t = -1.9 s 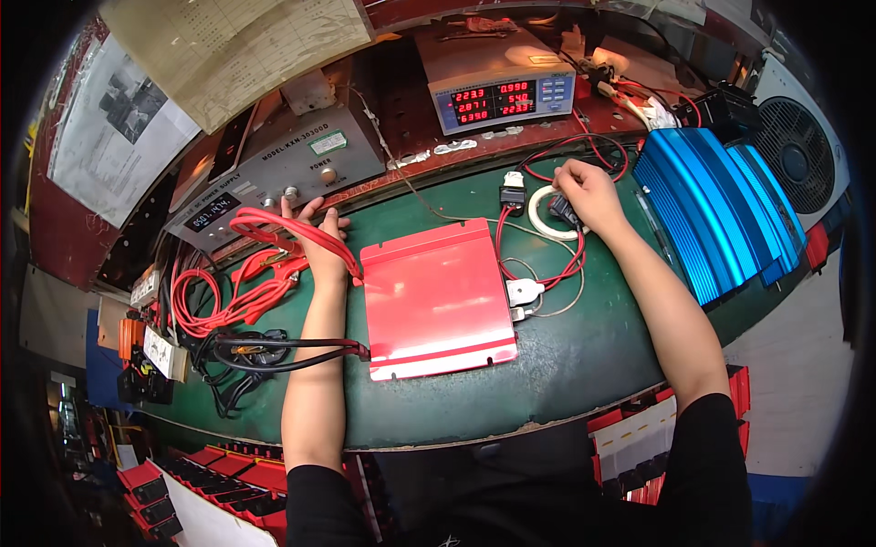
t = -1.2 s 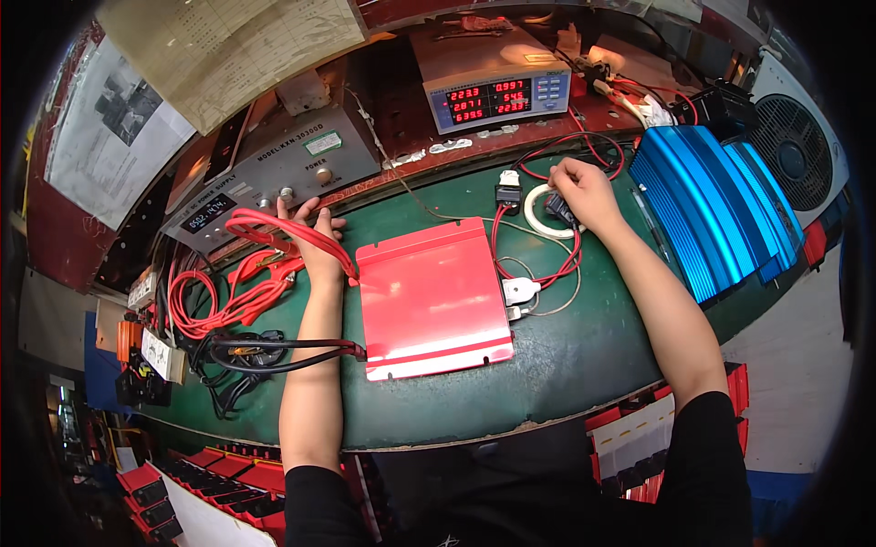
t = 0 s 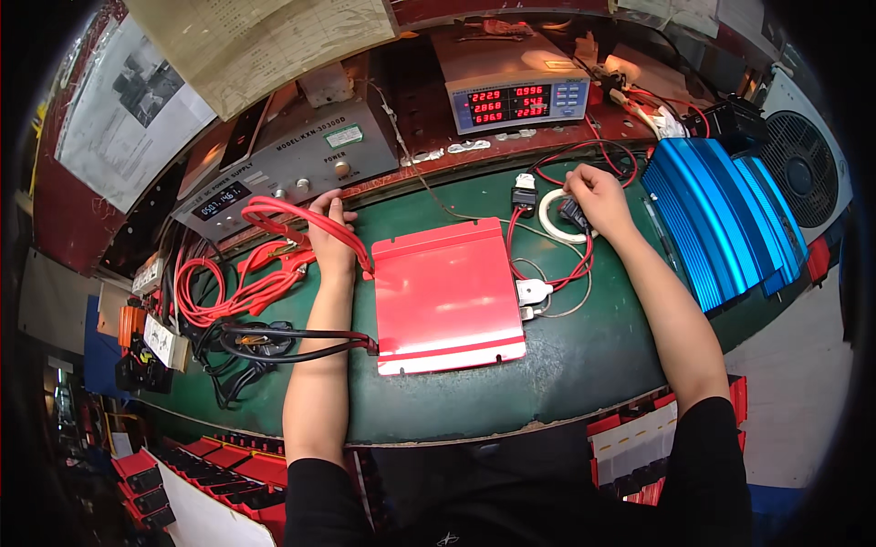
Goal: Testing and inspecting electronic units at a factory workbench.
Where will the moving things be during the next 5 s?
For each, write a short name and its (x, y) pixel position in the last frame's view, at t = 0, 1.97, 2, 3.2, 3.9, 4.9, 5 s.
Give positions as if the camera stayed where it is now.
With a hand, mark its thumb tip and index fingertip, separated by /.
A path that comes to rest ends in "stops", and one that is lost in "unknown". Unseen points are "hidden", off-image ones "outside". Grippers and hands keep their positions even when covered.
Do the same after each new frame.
left hand: (336, 200)/(320, 189) (341, 200)/(301, 190) stops

